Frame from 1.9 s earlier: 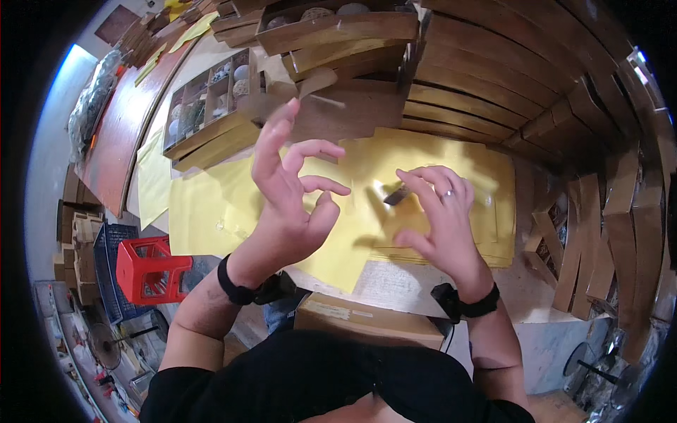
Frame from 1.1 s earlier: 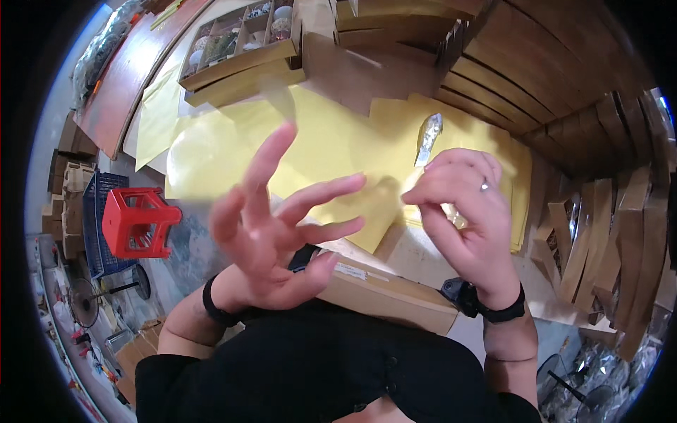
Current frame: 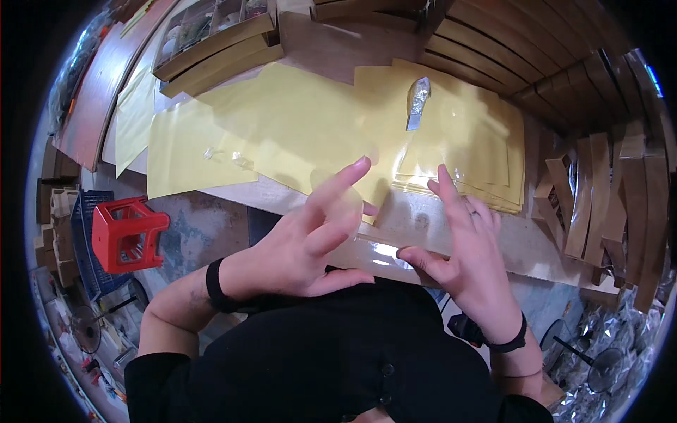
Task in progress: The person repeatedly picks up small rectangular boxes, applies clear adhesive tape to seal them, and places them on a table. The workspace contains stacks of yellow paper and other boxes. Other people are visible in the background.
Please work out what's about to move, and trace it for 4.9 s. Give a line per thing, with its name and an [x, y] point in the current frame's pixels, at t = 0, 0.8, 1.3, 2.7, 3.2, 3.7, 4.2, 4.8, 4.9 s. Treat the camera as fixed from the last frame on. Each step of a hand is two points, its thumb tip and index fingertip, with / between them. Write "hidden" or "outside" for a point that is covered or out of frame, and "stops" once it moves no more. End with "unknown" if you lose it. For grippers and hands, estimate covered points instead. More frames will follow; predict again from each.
cardboard ornament box with clear lid: [386, 260] [382, 270] [393, 278] [426, 271] [386, 273] [406, 282] [423, 247] [426, 221] [424, 225]
left hand: [365, 276]/[369, 199] [300, 269]/[338, 162] [334, 275]/[369, 136] [405, 297]/[461, 195] [355, 264]/[350, 90] [356, 298]/[366, 154] [376, 303]/[409, 93] [366, 309]/[385, 46] [371, 300]/[369, 56]
right hand: [409, 249]/[436, 188] [423, 287]/[446, 261] [419, 293]/[446, 265] [414, 296]/[451, 256] [400, 318]/[439, 267] [439, 334]/[468, 274] [506, 233]/[484, 213] [489, 161]/[491, 145] [536, 125]/[540, 116]

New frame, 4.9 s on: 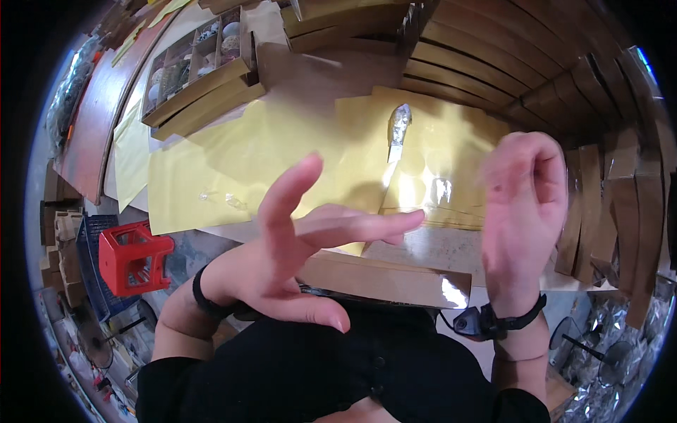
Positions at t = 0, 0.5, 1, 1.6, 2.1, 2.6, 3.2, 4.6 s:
cardboard ornament box with clear lid: [385, 281] [384, 283] [361, 274] [393, 302] [403, 297] [406, 290] [400, 329] [408, 311]
left hand: [347, 339]/[313, 141] [352, 303]/[355, 199] [355, 296]/[363, 211] [325, 281]/[331, 273] [326, 308]/[334, 301] [338, 330]/[357, 298] [375, 284]/[382, 271] [388, 302]/[385, 271]
right hand: [507, 165]/[512, 153] [390, 265]/[398, 254] [387, 272]/[398, 249] [428, 319]/[445, 289] [432, 310]/[447, 283] [435, 304]/[451, 281] [437, 266]/[411, 255] [444, 369]/[456, 250]

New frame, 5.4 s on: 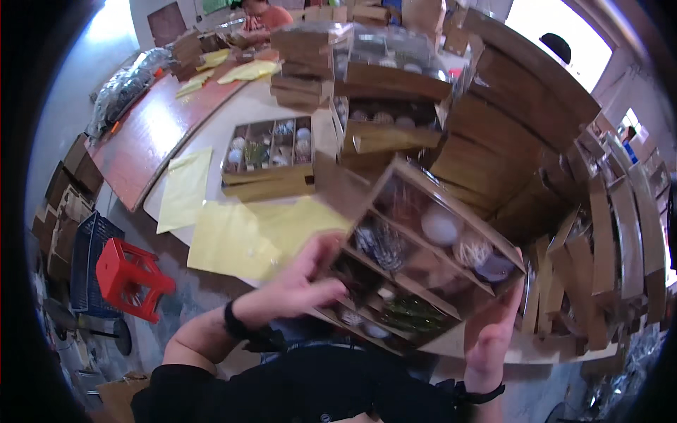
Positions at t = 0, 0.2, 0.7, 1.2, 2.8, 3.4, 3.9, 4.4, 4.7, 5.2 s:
cardboard ornament box with clear lid: [418, 259] [381, 53] [416, 61] [416, 61] [416, 61] [416, 61] hidden hidden hidden hidden
cardboard ornament box with clear lid: [269, 148] [269, 148] [269, 148] [269, 148] [265, 208] [372, 344] [376, 329] stops
small blade with taped handle: [410, 239] [410, 239] [410, 239] [410, 239] [424, 252] [418, 251] [395, 265] [385, 280] [391, 265] [391, 273]
yellow sticker backing sheet: [296, 227] [296, 227] [296, 227] [338, 324] hidden hidden hidden hidden hidden hidden
yellow sticker backing sheet: [432, 266] [432, 266] [432, 266] [432, 266] [432, 266] [432, 266] [432, 266] [432, 266] [390, 268] [390, 269]
left hand: [344, 289]/[342, 228] [310, 43]/[307, 30] [341, 205]/[342, 169] [314, 348]/[326, 344] [226, 237]/[223, 200] [328, 349]/[330, 329] [341, 292]/[354, 274] [359, 298]/[365, 286] [355, 293]/[362, 263] [359, 289]/[374, 274]
right hand: [496, 338]/[518, 257] [496, 310]/[500, 248] [430, 305]/[436, 274] [403, 295]/[408, 264] [429, 260]/[422, 248] [422, 255]/[416, 247] [407, 271]/[404, 264] [394, 285]/[391, 278] [399, 272]/[396, 266] [397, 272]/[394, 269]

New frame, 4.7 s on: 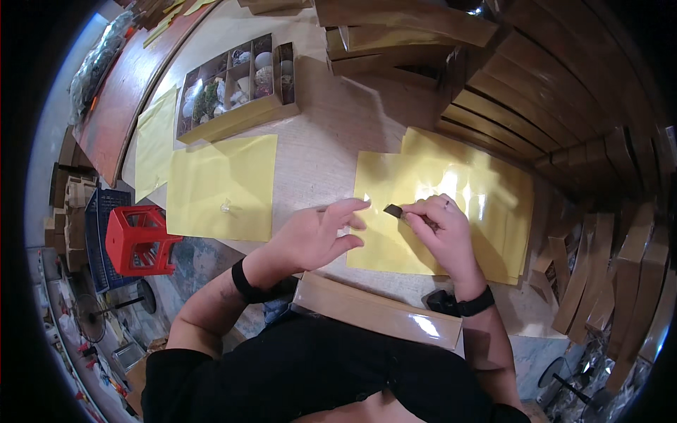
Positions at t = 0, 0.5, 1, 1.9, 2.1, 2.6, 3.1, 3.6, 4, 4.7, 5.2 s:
cardboard ornament box with clear lid: [377, 312] [377, 312] [377, 312] [377, 312] [377, 312] [377, 312] [377, 312] [377, 312] [377, 312] [383, 311] [368, 299]
small blade with taped handle: [401, 214] [400, 224] [402, 207] [398, 193] [397, 193] [397, 195] [396, 197] [393, 210] [403, 215] stops
yellow sticker backing sheet: [400, 215] [399, 219] [399, 227] stops
left hand: [353, 248]/[361, 208] [358, 242]/[376, 225] [345, 227]/[349, 193] [374, 199]/[395, 157] [378, 197]/[409, 154] [368, 181]/[383, 125] [363, 176]/[366, 110] [301, 135]/[268, 67] [269, 137]/[248, 65] [348, 328]/[300, 244] [355, 328]/[305, 187]
right hand: [411, 218]/[407, 210] [409, 220]/[405, 214] [414, 204]/[411, 200] [411, 194]/[413, 188] [404, 197]/[407, 188] [399, 202]/[407, 191] [393, 210]/[405, 192] [386, 230]/[402, 199] [374, 266]/[395, 192] [415, 299]/[420, 294] [386, 298]/[400, 280]

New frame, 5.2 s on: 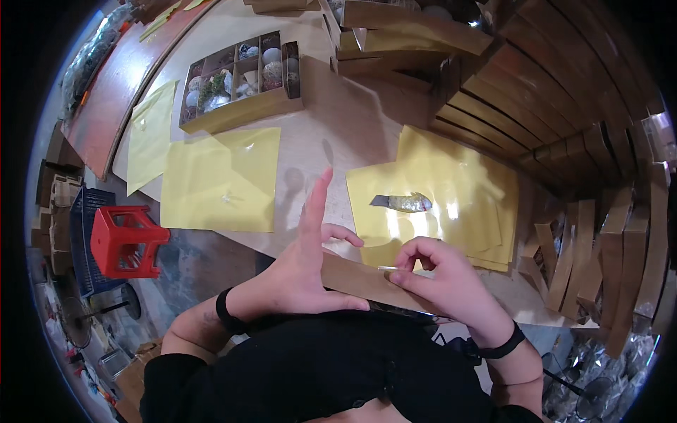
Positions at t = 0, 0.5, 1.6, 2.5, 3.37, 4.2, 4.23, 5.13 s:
cardboard ornament box with clear lid: [370, 286] [382, 281] [406, 314] [390, 308] [380, 305] [407, 319] [406, 319] [393, 315]
left hand: [364, 310]/[318, 171] [347, 282]/[295, 167] [399, 291]/[396, 205] [335, 339]/[371, 232] [383, 281]/[385, 225] [362, 373]/[367, 301] [358, 380]/[366, 309] [424, 325]/[403, 279]
right hand: [391, 280]/[403, 264] [392, 317]/[413, 280] [423, 353]/[444, 311] [410, 354]/[448, 302] [398, 347]/[433, 303] [453, 391]/[469, 267] [451, 392]/[466, 263] [432, 386]/[438, 266]

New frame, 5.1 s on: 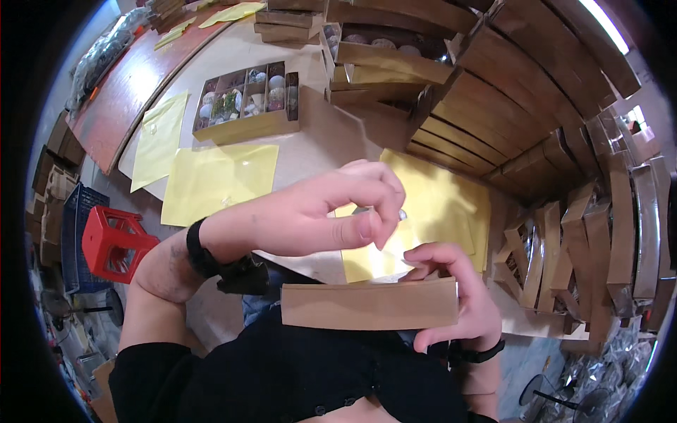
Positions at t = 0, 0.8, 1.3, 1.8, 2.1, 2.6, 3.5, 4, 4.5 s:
cardboard ornament box with clear lid: [370, 305] [383, 309] [390, 301] [386, 253] [375, 73] outside stops
cardboard ornament box with clear lid: [240, 102] [240, 102] [240, 102] [240, 102] [240, 102] [240, 102] [227, 99] [395, 194] [348, 282]
left hand: [383, 246]/[374, 246] [373, 313]/[369, 279] [381, 292]/[365, 247] [319, 253]/[341, 246] [248, 136]/[247, 71] outside [197, 112]/[200, 108] [321, 227]/[310, 177] [315, 296]/[320, 259]
right hand: [408, 362]/[406, 248] [412, 354]/[441, 221] [404, 348]/[445, 219] [428, 288]/[450, 218] [576, 183]/[521, 102] [495, 212]/[471, 189] [461, 243]/[444, 237] [437, 239]/[463, 202] [418, 313]/[406, 306]

